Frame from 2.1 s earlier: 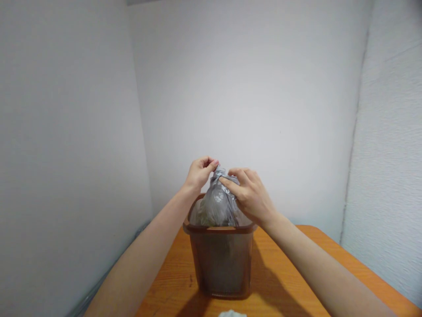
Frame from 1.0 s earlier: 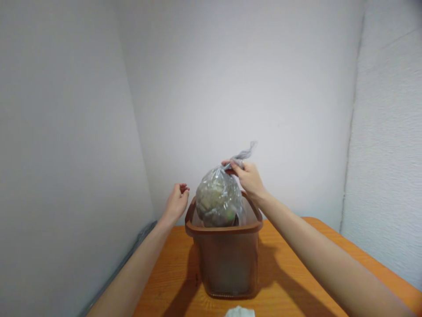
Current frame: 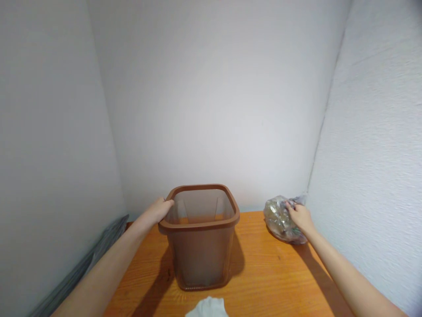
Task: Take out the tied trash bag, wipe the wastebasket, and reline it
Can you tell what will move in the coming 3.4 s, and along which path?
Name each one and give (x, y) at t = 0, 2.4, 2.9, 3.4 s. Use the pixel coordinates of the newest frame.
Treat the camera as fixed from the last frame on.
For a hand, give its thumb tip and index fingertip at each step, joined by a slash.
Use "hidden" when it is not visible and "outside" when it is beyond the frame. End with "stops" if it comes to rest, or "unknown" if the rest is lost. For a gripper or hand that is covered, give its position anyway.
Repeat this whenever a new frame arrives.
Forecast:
brown plastic wastebasket: (200, 236) (223, 264) (239, 271) (239, 265)
white wiping tissue: (208, 309) (192, 282) (205, 285) (217, 288)
left hand: (173, 202)/(172, 207) (168, 284)/(177, 262) (201, 303)/(191, 266) outside/(201, 283)
right hand: (286, 202)/(285, 207) (200, 298)/(190, 277) unknown

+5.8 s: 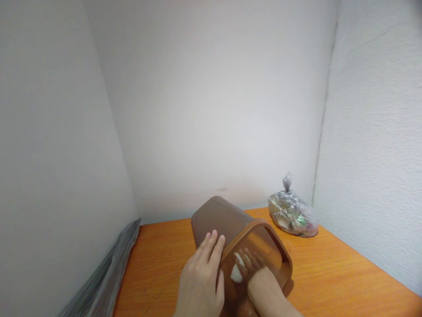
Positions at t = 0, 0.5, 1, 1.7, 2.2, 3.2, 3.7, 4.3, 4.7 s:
translucent gray trash bag with rubbish: (291, 214) (291, 214) (291, 214) (291, 214) (291, 214) (288, 210) (289, 211) (246, 155) (193, 213)
brown plastic wastebasket: (237, 249) (237, 256) (226, 256) (232, 270) (203, 230) hidden hidden (213, 240) (211, 250)
white wiping tissue: (237, 269) (234, 245) (274, 250) (237, 201) (247, 259) hidden hidden hidden hidden
left hand: (211, 268)/(223, 238) (217, 261)/(221, 238) (203, 276)/(203, 250) (207, 236)/(213, 209) (177, 225)/(170, 206) unknown
right hand: (242, 282)/(230, 267) (246, 260)/(231, 238) (271, 248)/(267, 232) (242, 212)/(236, 200) (241, 257)/(238, 251) (282, 200)/(286, 193) (284, 189)/(286, 190) (260, 111)/(262, 109) (198, 183)/(200, 178)

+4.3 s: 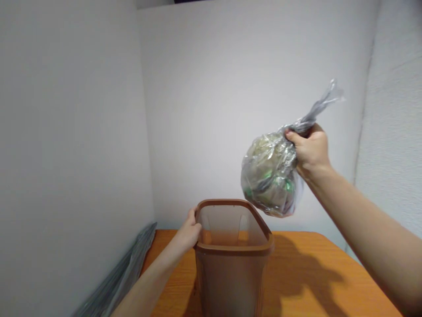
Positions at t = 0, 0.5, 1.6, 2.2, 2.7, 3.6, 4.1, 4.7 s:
translucent gray trash bag with rubbish: (272, 173) (215, 229) (226, 235) (233, 239) (230, 237) (228, 241) (223, 242) (227, 245)
brown plastic wastebasket: (232, 259) (230, 267) stops
left hand: (201, 223)/(202, 208) (192, 205)/(196, 198) (216, 203)/(215, 207) (228, 209)/(226, 212) (209, 206)/(209, 209) (214, 202)/(213, 210) (200, 196)/(202, 201) (187, 195)/(189, 188)
right hand: (287, 130)/(289, 127) (220, 196)/(222, 191) (234, 209)/(235, 210) (238, 213)/(236, 205) (253, 205)/(254, 207) (245, 214)/(240, 213) (246, 213)/(250, 216) (268, 213)/(268, 227)

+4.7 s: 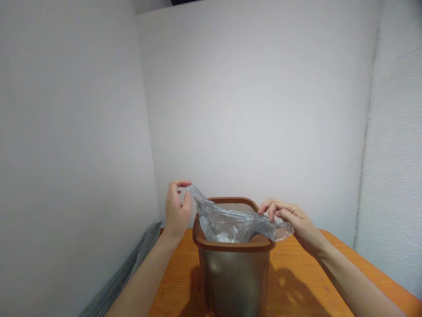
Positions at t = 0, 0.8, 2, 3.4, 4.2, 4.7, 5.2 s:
left hand: (190, 193)/(193, 186) (185, 244)/(190, 245) (196, 222)/(197, 221) (189, 211)/(191, 215) (221, 279)/(230, 275) (203, 292)/(206, 284) (188, 253)/(191, 256)
right hand: (272, 209)/(272, 223) (290, 243)/(286, 241) (265, 215)/(268, 219) (266, 220)/(269, 228) (284, 260)/(284, 266) (277, 274)/(271, 259) (288, 255)/(284, 252)

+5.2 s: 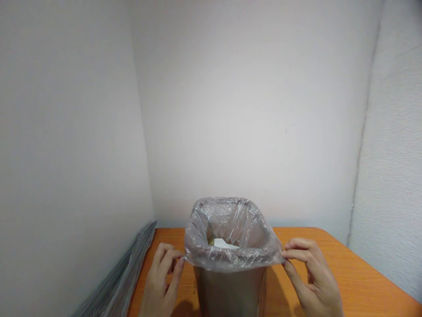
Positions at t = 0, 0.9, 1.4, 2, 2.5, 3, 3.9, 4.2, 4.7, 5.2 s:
translucent gray trash bag with rubbish: (232, 241) (225, 235) (228, 227) (223, 233) (225, 235) (226, 235) (226, 238) (224, 240) (228, 236) (226, 239)
right hand: (286, 260)/(282, 257) (255, 210)/(257, 215) (262, 194)/(266, 195) (266, 207)/(264, 219) (294, 215)/(284, 218) (262, 201)/(251, 197) (231, 206)/(233, 207) (224, 205)/(218, 209) (237, 190)/(234, 199) (231, 211)/(225, 218)

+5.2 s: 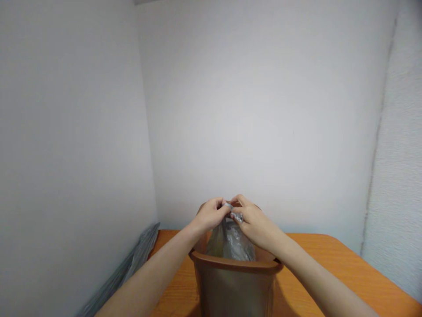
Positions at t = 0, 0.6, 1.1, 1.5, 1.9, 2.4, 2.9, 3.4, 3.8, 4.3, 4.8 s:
translucent gray trash bag with rubbish: (231, 245) (229, 245) (226, 233) (226, 249) (224, 231) (302, 164) (351, 252) (330, 245) (325, 244) stops
brown plastic wastebasket: (235, 270) (235, 270) (235, 270) (235, 270) (235, 270) (234, 271) (233, 272) (231, 274) (225, 242) (233, 264) (232, 265)
left hand: (233, 209)/(228, 213) (232, 199)/(224, 206) (226, 171)/(218, 180) (219, 186)/(215, 193) (201, 184)/(198, 178) unknown
right hand: (236, 216)/(230, 223) (240, 223)/(226, 222) (253, 214)/(233, 201) (250, 238)/(240, 246) (224, 187)/(220, 195) (368, 94)/(341, 104) (356, 207)/(343, 208) (335, 235)/(339, 219) outside unknown

